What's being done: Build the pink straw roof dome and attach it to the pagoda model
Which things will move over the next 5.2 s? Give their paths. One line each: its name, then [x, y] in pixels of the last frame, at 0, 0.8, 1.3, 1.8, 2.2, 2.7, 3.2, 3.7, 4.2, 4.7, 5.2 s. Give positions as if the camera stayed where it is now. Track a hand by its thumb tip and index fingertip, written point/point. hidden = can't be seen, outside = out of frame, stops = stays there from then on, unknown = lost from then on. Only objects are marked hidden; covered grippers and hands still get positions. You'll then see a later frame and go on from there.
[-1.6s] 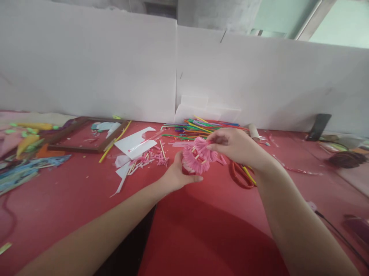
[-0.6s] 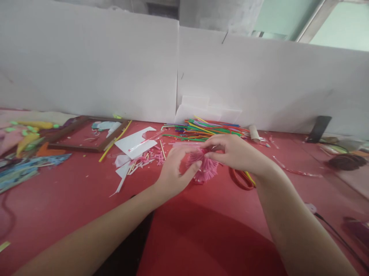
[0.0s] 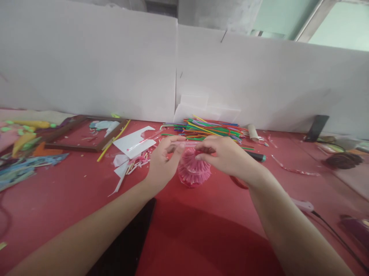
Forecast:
pink straw pagoda model: [194, 169] [190, 169] [190, 169] [191, 171] [191, 170] [197, 179] [196, 179] [194, 176] [194, 177] [195, 174] [195, 171]
left hand: [184, 144]/[184, 141] [190, 149]/[191, 144] [193, 158]/[195, 152] [192, 157]/[193, 154] [195, 156]/[198, 154] [204, 167]/[204, 167] [205, 165]/[201, 165] [204, 162]/[196, 160] [205, 165]/[200, 149] [207, 171]/[199, 147] [200, 163]/[196, 146]
right hand: [197, 155]/[193, 154] [197, 156]/[186, 150] [195, 154]/[193, 156] [196, 156]/[199, 159] [194, 155]/[189, 155] [201, 167]/[192, 168] [198, 163]/[197, 170] [202, 157]/[193, 164] [201, 160]/[191, 164] [202, 156]/[193, 161] [200, 155]/[192, 160]

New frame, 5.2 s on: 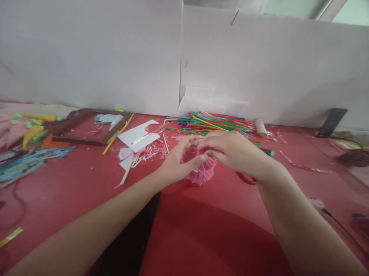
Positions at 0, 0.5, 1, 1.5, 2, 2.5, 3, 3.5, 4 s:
pink straw pagoda model: [200, 166] [198, 156] [186, 135] [194, 118] [197, 114] [193, 111] [191, 115] stops
left hand: [206, 157]/[202, 139] [205, 161]/[191, 137] [183, 118]/[188, 120] [170, 110]/[183, 122] [194, 134]/[187, 128] [198, 135]/[194, 127] [197, 141]/[185, 127] [197, 142]/[187, 126] [200, 144]/[197, 129]
right hand: [206, 149]/[197, 154] [205, 137]/[199, 134] [200, 141]/[189, 134] [200, 133]/[197, 129] [199, 131]/[203, 124] [206, 122]/[204, 121] [200, 128]/[204, 124] [200, 128]/[205, 126] [206, 125]/[208, 129]

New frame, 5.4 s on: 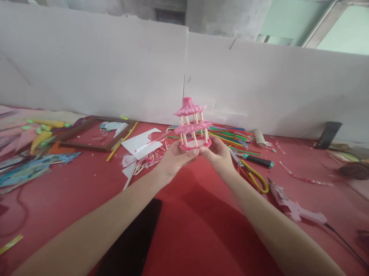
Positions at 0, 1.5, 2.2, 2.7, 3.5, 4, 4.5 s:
pink straw pagoda model: [192, 126] [198, 136] [212, 119] [209, 121] [207, 124] [214, 118] [216, 117]
left hand: [200, 150]/[198, 145] [193, 158]/[187, 159] [191, 140]/[193, 143] [200, 147]/[193, 146] [185, 129]/[180, 124] [175, 162]/[173, 161] [162, 150]/[166, 142]
right hand: [199, 148]/[201, 137] [223, 140]/[203, 144] [231, 129]/[216, 138] [226, 132]/[213, 139] [224, 134]/[211, 139] [233, 131]/[218, 136] [233, 129]/[218, 136]

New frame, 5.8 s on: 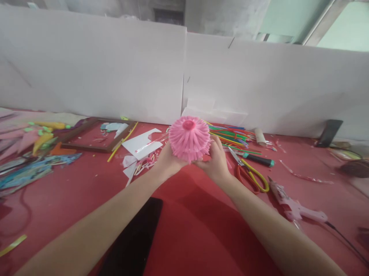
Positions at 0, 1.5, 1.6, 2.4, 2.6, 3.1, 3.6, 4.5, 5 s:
pink straw pagoda model: [190, 140] [198, 127] [212, 119] [279, 144] [299, 152] stops
white foam sheet: [141, 145] [141, 145] [141, 145] [141, 145] [141, 145] [138, 128] [134, 107] [202, 217] [206, 209]
black and teal utility knife: [257, 159] [257, 159] [257, 159] [257, 159] [257, 159] [257, 159] [257, 159] [257, 159] [255, 172]
left hand: [204, 160]/[194, 147] [190, 152]/[179, 132] [189, 157]/[178, 139] [188, 193]/[192, 191] [150, 143]/[147, 137] unknown
right hand: [188, 160]/[199, 143] [204, 138]/[207, 145] [216, 131]/[219, 138] unknown

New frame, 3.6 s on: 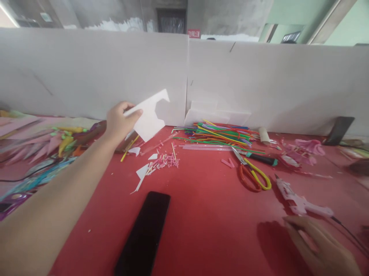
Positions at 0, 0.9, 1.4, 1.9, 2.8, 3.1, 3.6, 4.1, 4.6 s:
white foam sheet: [146, 117] [205, 209] [209, 203] stops
black and teal utility knife: [260, 158] [260, 158] [257, 170] [252, 186] [218, 189] [217, 190] [217, 189] [218, 193] [221, 197]
left hand: [143, 110]/[137, 109] [192, 190]/[195, 181] [203, 234]/[211, 202] [216, 238]/[205, 191] [209, 213]/[203, 185] stops

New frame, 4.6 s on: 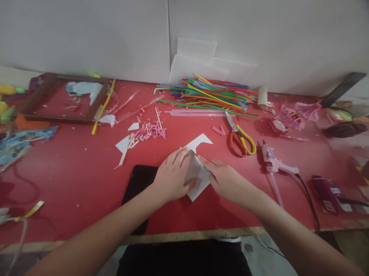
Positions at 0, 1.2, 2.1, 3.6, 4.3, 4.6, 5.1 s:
white foam sheet: [193, 174] [193, 173] [192, 174] [187, 179] stops
black and teal utility knife: [208, 170] [219, 183] [229, 197] [249, 158] [241, 159] stops
notched white foam offcut: hidden [202, 149] [202, 149] [194, 112] [147, 103] [144, 104] [144, 104]
left hand: [195, 179]/[192, 155] [196, 178]/[191, 155] [195, 178]/[191, 155] [191, 108]/[192, 108] [142, 117]/[140, 117] unknown
right hand: [213, 174]/[197, 158] [228, 195]/[211, 175] [240, 212]/[220, 189] [247, 153]/[247, 147] [239, 154]/[238, 150] stops

